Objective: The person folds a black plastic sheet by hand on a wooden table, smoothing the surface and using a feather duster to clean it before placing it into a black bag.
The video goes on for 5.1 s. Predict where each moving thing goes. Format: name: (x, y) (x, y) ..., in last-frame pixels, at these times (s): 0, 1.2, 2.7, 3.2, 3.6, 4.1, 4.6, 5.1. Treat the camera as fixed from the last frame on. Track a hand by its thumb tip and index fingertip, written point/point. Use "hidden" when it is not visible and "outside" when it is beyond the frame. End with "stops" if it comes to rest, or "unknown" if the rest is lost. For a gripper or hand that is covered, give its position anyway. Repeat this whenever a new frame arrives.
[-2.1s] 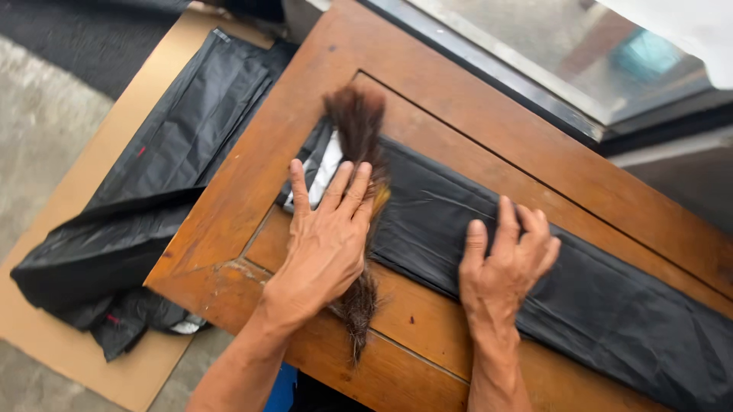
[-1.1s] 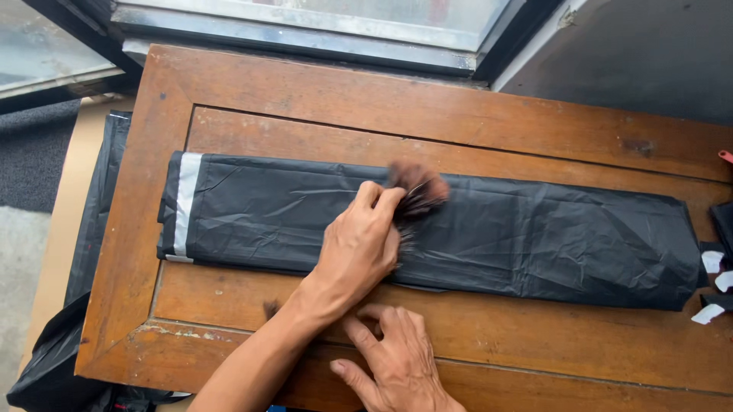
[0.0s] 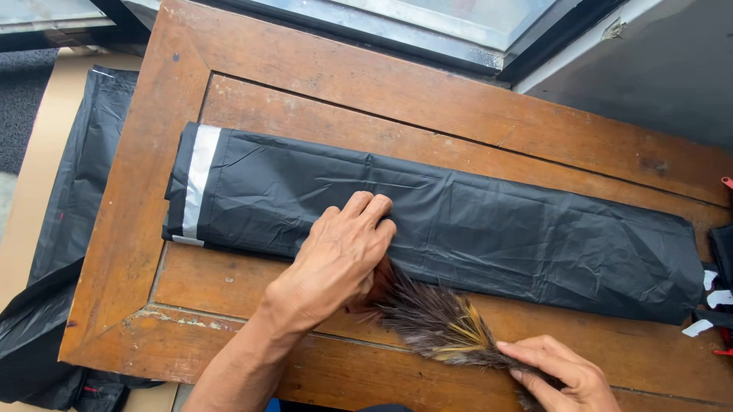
folded black sheet with silver stripe: (433, 223) (426, 222) (417, 224) (411, 226) (410, 224) (359, 203) (371, 201) (350, 207)
brown feather duster: (464, 332) (483, 325) (268, 260) (334, 294) (533, 310) (495, 281) (706, 271) (619, 251)
left hand: (367, 255)/(376, 244) (370, 264)/(385, 257) (350, 254)/(374, 252) (411, 219)/(409, 158) (405, 225)/(410, 167) (466, 240)/(465, 178) (474, 270)/(477, 191) (441, 278)/(456, 215)
right hand: (513, 371)/(498, 345) (527, 374)/(515, 340) (344, 303)/(353, 314) (370, 316)/(363, 277) (507, 341)/(525, 312) (460, 322)/(466, 276) (611, 326)/(641, 308) (573, 312)/(582, 276)

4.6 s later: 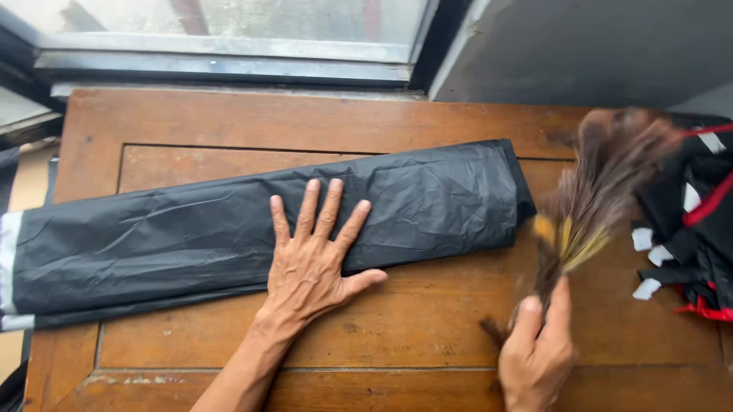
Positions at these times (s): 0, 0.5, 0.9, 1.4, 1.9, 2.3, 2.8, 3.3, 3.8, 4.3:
folded black sheet with silver stripe: (269, 232) (251, 242) (256, 239) (261, 240) (261, 233) (255, 252) (208, 293) (247, 266) (273, 243) (267, 247)
brown feather duster: (569, 235) (487, 233) (376, 267) (507, 234) (526, 288) (526, 288) (526, 288) (526, 288) (590, 303) (545, 300)
left hand: (387, 276)/(368, 202) (357, 290)/(355, 227) (359, 290)/(342, 238) (360, 286)/(353, 232) (334, 256)/(353, 235) (260, 284)/(277, 249) (168, 261)/(153, 258) (367, 248)/(362, 207) (424, 244)/(405, 185) (425, 319)/(421, 207)
right hand: (534, 303)/(563, 279) (498, 297)/(503, 259) (403, 326)/(394, 291) (511, 290)/(518, 255) (437, 289)/(425, 256) (460, 275)/(417, 245) (428, 261)/(425, 226) (553, 285)/(592, 257) (591, 314)/(620, 291) (525, 349)/(561, 315)

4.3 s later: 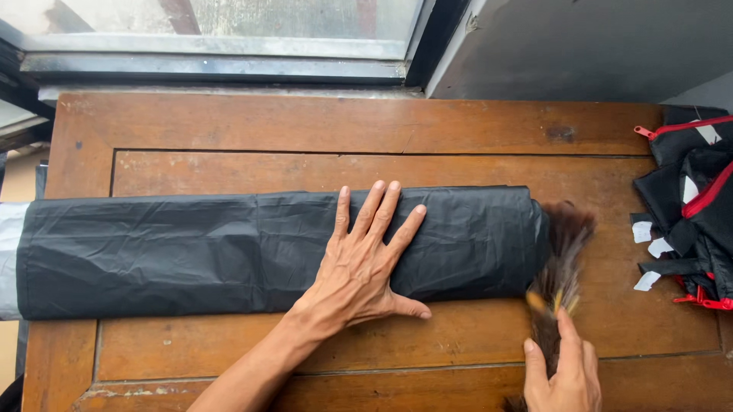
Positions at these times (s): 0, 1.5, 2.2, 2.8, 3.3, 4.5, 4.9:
folded black sheet with silver stripe: (269, 252) (329, 246) (324, 244) (316, 242) (301, 251) (289, 246) (287, 249)
brown feather duster: (555, 300) (492, 254) (391, 262) (322, 297) (307, 289) (24, 302) (125, 303)
left hand: (431, 320)/(424, 207) (419, 286)/(397, 190) (387, 242)/(374, 192) (354, 226)/(351, 166) (355, 238)/(352, 199) (120, 332)/(110, 302) (209, 349)/(193, 312)
right hand: (529, 345)/(564, 311) (487, 303)/(498, 263) (422, 308)/(419, 266) (356, 332)/(354, 291) (336, 313)/(356, 318) (261, 220)/(272, 188) (261, 220)/(272, 190)

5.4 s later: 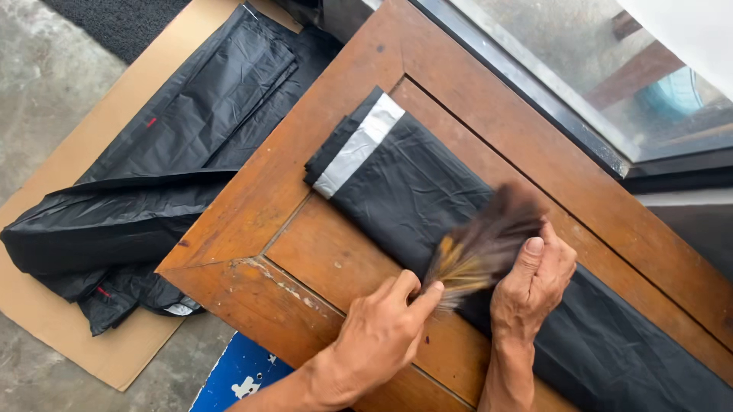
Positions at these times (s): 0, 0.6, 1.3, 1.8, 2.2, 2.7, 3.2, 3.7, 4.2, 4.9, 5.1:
folded black sheet with silver stripe: (521, 280) (559, 300) (561, 313) (525, 286) (542, 273) (490, 247) (473, 238) (464, 236) (466, 234) (475, 240) (465, 236)
brown feather duster: (467, 265) (533, 276) (592, 320) outside outside stops
left hand: (416, 319)/(438, 286) (514, 315)/(529, 305) (517, 354)/(547, 313) (474, 323)/(509, 283) (579, 324)/(598, 277) (622, 318)/(648, 273) (628, 317)/(653, 268) (634, 316)/(655, 266) (632, 352)/(667, 282) (606, 349)/(649, 281) (617, 364)/(644, 276)
right hand: (538, 245)/(543, 219) (536, 296)/(551, 270) (554, 393)/(580, 358) outside outside (689, 354)/(719, 366) (679, 349)/(710, 363) (677, 347)/(702, 361) (682, 355)/(699, 366) (584, 332)/(640, 304) (670, 344)/(717, 340)

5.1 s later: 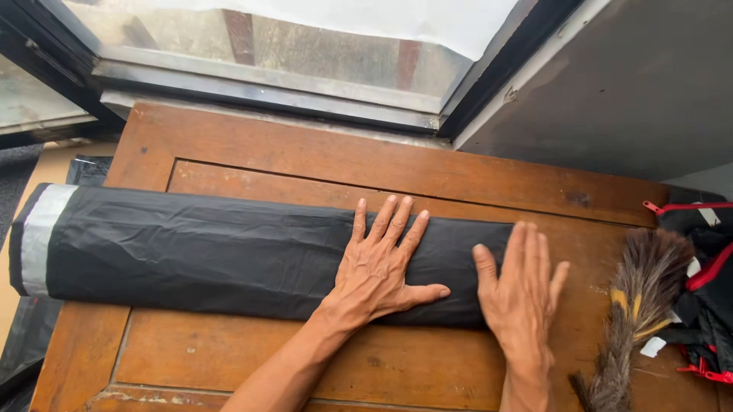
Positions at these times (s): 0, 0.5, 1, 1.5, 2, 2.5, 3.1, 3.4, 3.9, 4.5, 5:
folded black sheet with silver stripe: (284, 260) (315, 259) (345, 258) (349, 258) (362, 259) (372, 261) (356, 259) (352, 258) (373, 258) (374, 252) (380, 253)
left hand: (447, 293)/(426, 211) (439, 283)/(421, 206) (436, 277)/(424, 205) (433, 269)/(423, 206) (447, 281)/(432, 211) (435, 272)/(419, 217) (410, 283)/(409, 229) (422, 286)/(403, 226) (373, 253)/(352, 202) (377, 248)/(355, 197) (380, 248)/(362, 200)
right hand: (479, 251)/(523, 223) (439, 259)/(472, 216) (416, 272)/(439, 222) (390, 290)/(416, 231) (432, 276)/(460, 225) (438, 254)/(462, 218) (369, 274)/(398, 223) (449, 255)/(484, 221) (421, 258)/(450, 218) (414, 249)/(451, 209) (372, 257)/(402, 211)

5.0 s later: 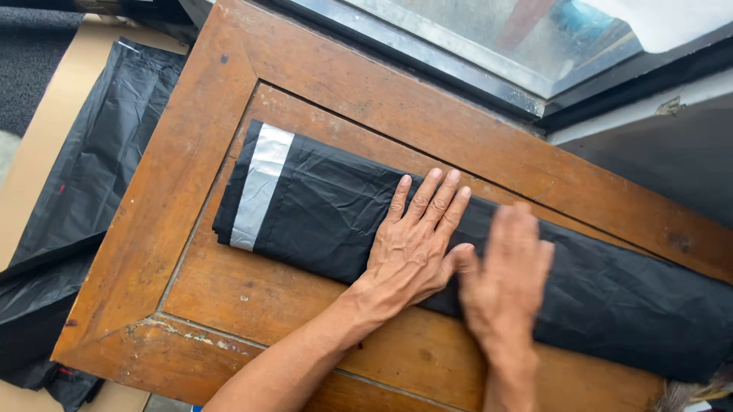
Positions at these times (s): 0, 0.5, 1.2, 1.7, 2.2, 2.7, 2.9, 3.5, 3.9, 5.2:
folded black sheet with silver stripe: (470, 252) (508, 265) (507, 266) (481, 262) (493, 256) (427, 239) (419, 223) (352, 212) (349, 210) (394, 224)
brown feather duster: (693, 397) (693, 397) (693, 397) (693, 397) (693, 397) (693, 397) (693, 397) (693, 397) (693, 397) (689, 382)
left hand: (470, 246)/(468, 189) (443, 228)/(449, 176) (440, 227)/(450, 177) (396, 182)/(386, 136) (386, 179)/(384, 135) (444, 222)/(450, 180) (436, 218)/(437, 170) (464, 246)/(487, 206) (457, 243)/(470, 199) (532, 323)/(552, 248)
right hand: (461, 255)/(503, 210) (393, 259)/(434, 190) (406, 241)/(445, 187) (375, 239)/(428, 185) (453, 233)/(496, 193) (443, 224)/(486, 188) (437, 235)/(473, 194) (472, 229)/(508, 192) (551, 254)/(588, 223) outside

